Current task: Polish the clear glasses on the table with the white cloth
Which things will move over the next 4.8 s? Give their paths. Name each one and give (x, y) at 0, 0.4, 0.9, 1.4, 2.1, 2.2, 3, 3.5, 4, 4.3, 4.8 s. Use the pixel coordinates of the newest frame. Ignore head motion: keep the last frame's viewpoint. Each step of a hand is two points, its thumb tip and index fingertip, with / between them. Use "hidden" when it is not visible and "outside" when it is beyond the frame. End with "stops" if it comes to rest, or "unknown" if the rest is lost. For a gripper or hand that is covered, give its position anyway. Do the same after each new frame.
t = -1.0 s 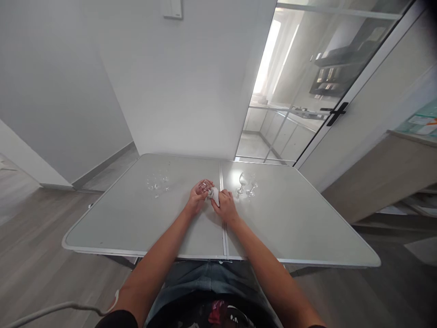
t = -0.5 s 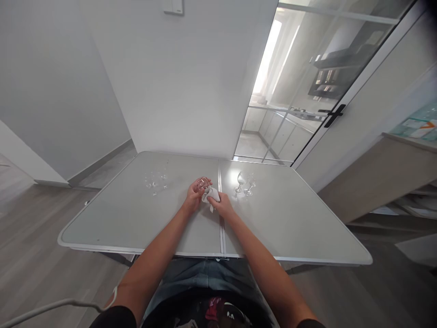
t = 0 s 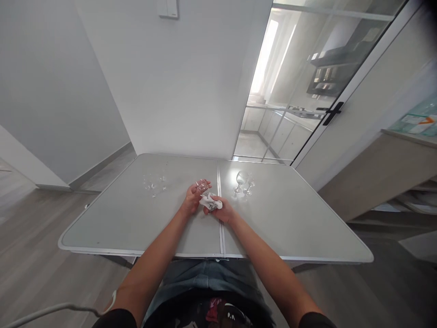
white cloth: (210, 202) (209, 193) (210, 201) (208, 198) (210, 197) (211, 197) (231, 182) (219, 186) (219, 185) (213, 193) (212, 192)
left hand: (200, 191)/(205, 181) (201, 190)/(201, 178) (200, 189)/(204, 181) (204, 188)/(203, 179) (203, 188)/(204, 179) (202, 188)/(204, 179) (201, 185)/(197, 177) (204, 188)/(199, 177) (204, 188)/(198, 178) (200, 185)/(194, 177) (199, 185)/(193, 177)
right hand: (210, 197)/(204, 202) (207, 198)/(209, 199) (209, 197)/(206, 202) (207, 198)/(208, 200) (209, 196)/(209, 199) (210, 196)/(208, 199) (229, 186)/(227, 181) (221, 192)/(219, 185) (221, 192)/(218, 186) (217, 196)/(214, 190) (216, 197)/(212, 188)

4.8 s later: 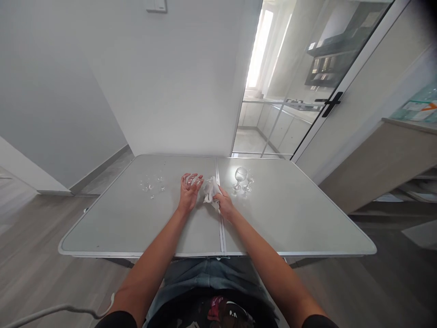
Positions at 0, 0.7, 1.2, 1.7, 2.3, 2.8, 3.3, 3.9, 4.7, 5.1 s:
white cloth: (210, 190) (216, 189) (216, 190) (213, 194) (212, 192) (206, 199) (220, 212) (217, 202) (267, 201) (264, 200)
clear stemmed glass: (196, 182) (202, 184) (202, 185) (201, 184) (201, 184) (195, 184) (198, 184) (212, 193) (265, 184) (263, 183)
left hand: (197, 184)/(190, 176) (200, 189)/(196, 177) (202, 189)/(197, 178) (201, 188)/(196, 178) (201, 187)/(198, 177) (192, 182)/(190, 174) (193, 183)/(193, 174) (212, 201)/(211, 182) (214, 191)/(216, 194) (215, 190)/(217, 194)
right hand: (215, 196)/(210, 186) (219, 195)/(215, 184) (219, 194)/(216, 187) (217, 195)/(215, 191) (215, 198)/(211, 181) (207, 201)/(203, 200) (212, 197)/(215, 205) (208, 200)/(207, 195) (261, 186)/(262, 186) (258, 186)/(259, 186)

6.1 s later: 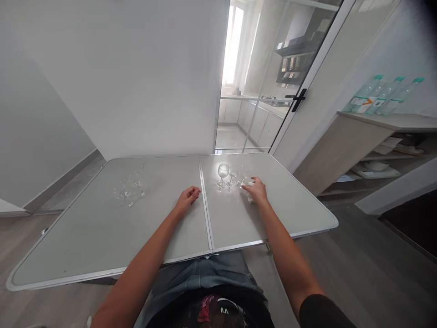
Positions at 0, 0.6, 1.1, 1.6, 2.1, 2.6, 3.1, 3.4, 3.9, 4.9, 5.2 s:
white cloth: (251, 196) (208, 195) (194, 194) (191, 203) (196, 201) (197, 199) (198, 197) (204, 189) (199, 192) stops
clear stemmed glass: (124, 195) (124, 195) (124, 195) (124, 195) (124, 195) (124, 195) (121, 201) (177, 192) (193, 193) stops
left hand: (198, 190)/(200, 194) (199, 194)/(203, 192) (189, 187)/(189, 187) (185, 183)/(186, 191) (182, 184)/(180, 192) (133, 195)/(118, 197) (133, 194)/(117, 192) (183, 198)/(176, 184) (196, 203)/(191, 191) stops
right hand: (244, 187)/(250, 180) (211, 181)/(204, 176) (206, 185)/(200, 182) (198, 200)/(200, 196) (201, 197)/(203, 191) (203, 189)/(206, 193) (205, 188)/(207, 190) (210, 184)/(207, 183) (202, 193)/(207, 193) (205, 189)/(210, 192) (205, 190)/(210, 194)

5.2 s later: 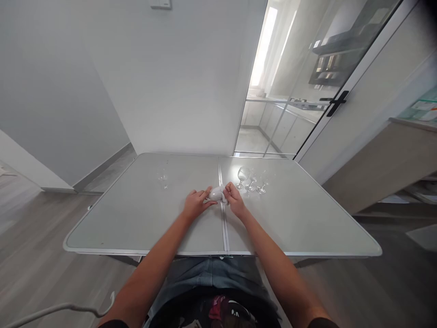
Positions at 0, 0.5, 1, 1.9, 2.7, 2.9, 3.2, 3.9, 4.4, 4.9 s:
white cloth: (218, 193) (218, 190) (225, 184) (220, 190) (217, 192) (220, 194) (216, 194) (226, 205) (225, 202) (220, 203)
clear stemmed glass: (212, 194) (212, 193) (212, 191) (214, 193) (212, 195) (213, 195) (209, 196) (218, 204) stops
left hand: (215, 202)/(211, 188) (215, 202)/(209, 188) (214, 200)/(208, 187) (216, 204)/(212, 191) (213, 201)/(209, 189) (215, 203)/(211, 190) (213, 206)/(211, 192) (219, 212)/(217, 198) stops
right hand: (225, 190)/(229, 194) (227, 190)/(231, 194) (233, 185)/(238, 191) (226, 189)/(231, 192) (223, 191)/(226, 192) (226, 189)/(232, 190) (223, 199)/(228, 202) (228, 200)/(237, 202) (234, 212)/(234, 219) (227, 201)/(234, 206)

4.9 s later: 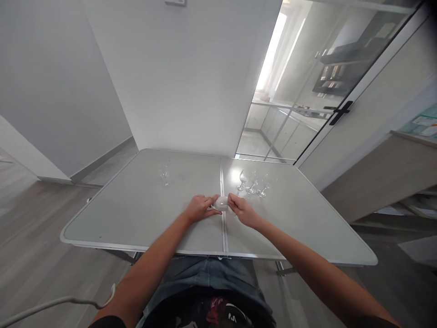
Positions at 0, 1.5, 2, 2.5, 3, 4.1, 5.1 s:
white cloth: (222, 203) (218, 184) (219, 195) (214, 192) (221, 199) (219, 198) (215, 194)
clear stemmed glass: (218, 204) (213, 190) (214, 200) (209, 191) (214, 200) (215, 201) (212, 195)
left hand: (219, 213)/(219, 197) (209, 193)/(209, 195) (212, 203)/(210, 201) (205, 190)/(204, 194) (213, 204)/(209, 205) (214, 206)/(210, 207) (209, 195)/(204, 203)
right hand: (229, 201)/(236, 206) (219, 193)/(217, 194) (223, 193)/(223, 198) (217, 195)/(213, 194) (223, 191)/(223, 197) (226, 189)/(225, 195) (215, 196)/(212, 195)

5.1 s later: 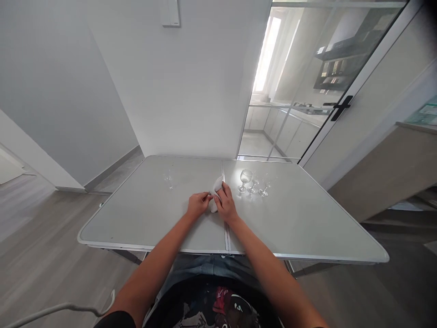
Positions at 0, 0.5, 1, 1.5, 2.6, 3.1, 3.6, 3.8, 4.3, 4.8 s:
white cloth: (216, 194) (231, 191) (221, 188) (222, 189) (224, 190) (214, 195) (215, 201) (214, 201) (210, 200) (214, 207)
clear stemmed glass: (214, 196) (220, 194) (217, 195) (217, 195) (217, 192) (209, 191) stops
left hand: (211, 196)/(206, 204) (214, 198)/(210, 204) (213, 198)/(209, 204) (213, 197)/(208, 204) (214, 196)/(211, 203) (212, 194)/(209, 193) (210, 193)/(209, 184) stops
right hand: (216, 196)/(213, 195) (236, 185)/(232, 187) (227, 190)/(222, 190) (228, 190)/(226, 196) (231, 185)/(228, 186) (213, 195)/(213, 195) (215, 196)/(212, 195) (215, 195)/(213, 197) (209, 203)/(208, 199) (213, 200)/(209, 198)

